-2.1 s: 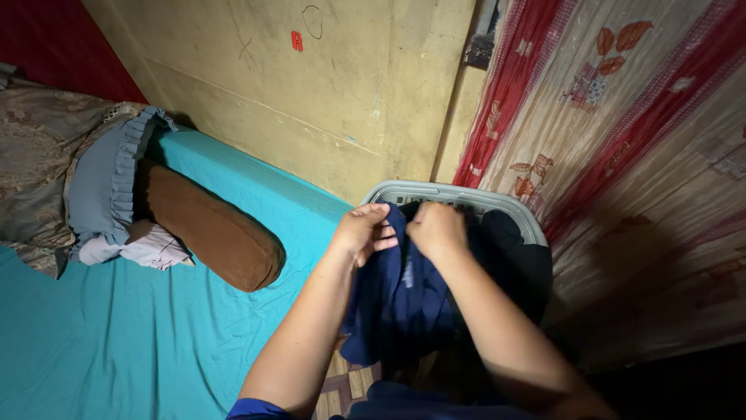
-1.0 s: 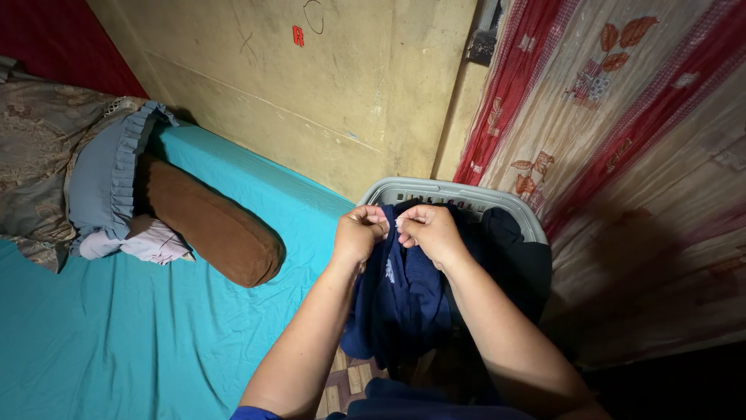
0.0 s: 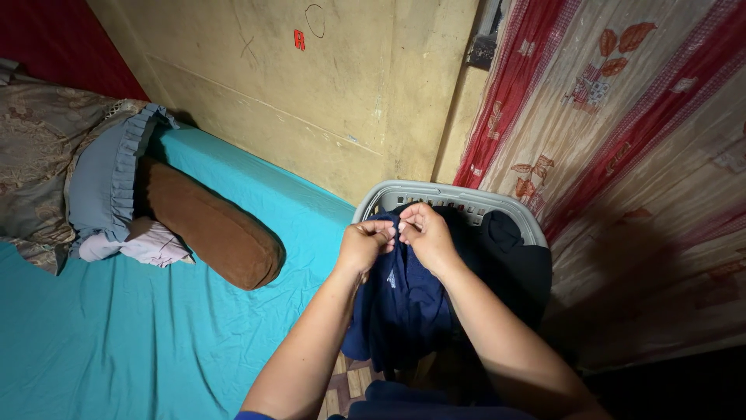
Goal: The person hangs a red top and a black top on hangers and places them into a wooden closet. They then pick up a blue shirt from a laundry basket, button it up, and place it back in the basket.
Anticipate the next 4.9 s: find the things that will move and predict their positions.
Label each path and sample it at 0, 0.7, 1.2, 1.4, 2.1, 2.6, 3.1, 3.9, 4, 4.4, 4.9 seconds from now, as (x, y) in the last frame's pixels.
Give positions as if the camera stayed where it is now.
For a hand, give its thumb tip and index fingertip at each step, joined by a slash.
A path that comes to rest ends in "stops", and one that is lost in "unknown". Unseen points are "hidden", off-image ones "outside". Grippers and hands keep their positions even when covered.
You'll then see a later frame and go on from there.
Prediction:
navy blue button-up shirt: (400, 297) (398, 297) (396, 299) (397, 299) (392, 292) (442, 258) (432, 272) (419, 284) (418, 287) (407, 283) (405, 287)
left hand: (391, 229)/(395, 227) (397, 231)/(389, 230) (391, 234)/(388, 234) (382, 229)/(385, 230) (383, 239)/(394, 249) (358, 207)/(356, 193) (396, 205)/(373, 205) (406, 256)/(402, 249) (396, 259)/(395, 253) (381, 244)/(384, 243) (385, 242)/(388, 239)
right hand: (401, 227)/(402, 217) (398, 224)/(404, 213) (400, 226)/(409, 212) (400, 233)/(405, 218) (411, 245)/(395, 228) (522, 222)/(529, 208) (491, 206)/(510, 183) (429, 276)/(424, 266) (427, 279)/(421, 269) (418, 250)/(417, 247) (399, 253)/(401, 247)

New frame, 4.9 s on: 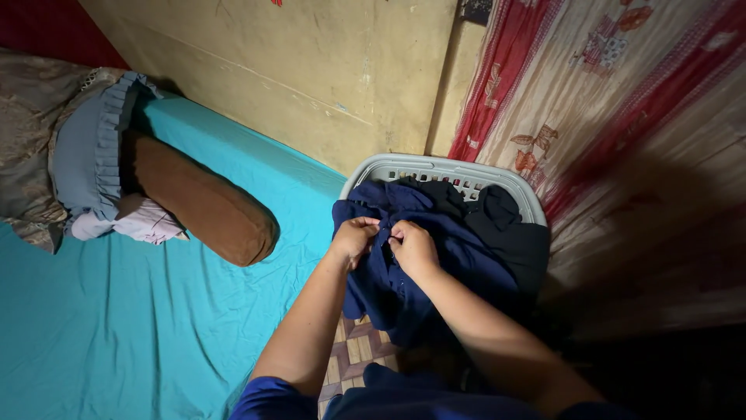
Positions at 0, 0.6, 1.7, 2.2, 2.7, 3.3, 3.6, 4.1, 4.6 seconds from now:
left hand: (378, 226)/(381, 224) (379, 228)/(381, 225) (373, 227)/(376, 224) (378, 229)/(381, 227) (382, 232)/(385, 225) (389, 233)/(383, 231) (386, 230)/(383, 232) (371, 216)/(370, 217) (381, 240)/(368, 242)
right hand: (392, 239)/(394, 233) (395, 238)/(392, 226) (394, 233)/(394, 225) (392, 229)/(390, 227) (392, 228)/(391, 226) (389, 226)/(389, 226) (392, 225)/(393, 218) (405, 236)/(405, 228) (408, 234)/(396, 222)

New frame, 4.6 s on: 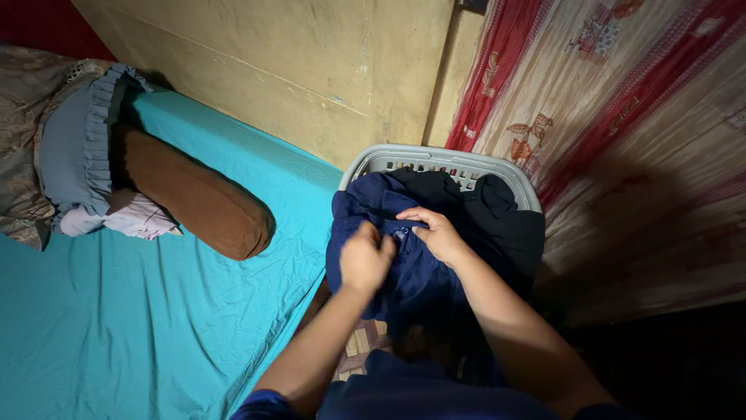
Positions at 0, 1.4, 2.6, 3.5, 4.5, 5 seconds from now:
left hand: (388, 238)/(374, 239) (374, 230)/(374, 229) (386, 236)/(380, 231) stops
right hand: (414, 233)/(403, 220) (390, 242)/(393, 237) (392, 232)/(388, 229) (393, 231)/(392, 223) (394, 227)/(395, 226) (393, 226)/(396, 215)

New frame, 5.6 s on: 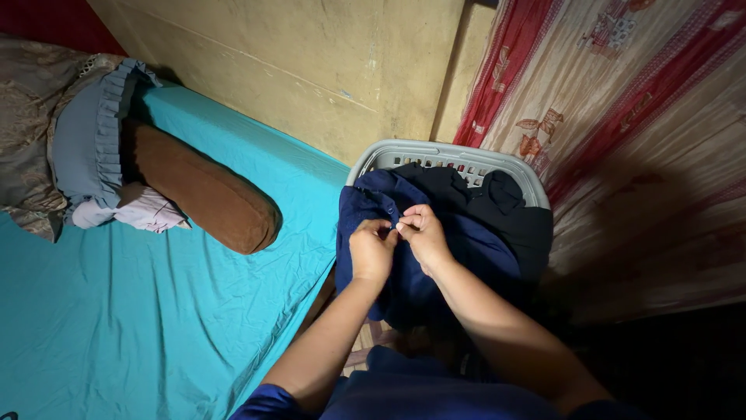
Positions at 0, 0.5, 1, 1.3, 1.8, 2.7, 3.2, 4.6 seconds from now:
left hand: (394, 232)/(388, 224) (389, 229)/(395, 225) (388, 223)/(389, 223) (390, 225)/(392, 222) (394, 231)/(399, 228) (399, 232)/(397, 228) (382, 217)/(380, 216) (394, 220)/(391, 209)

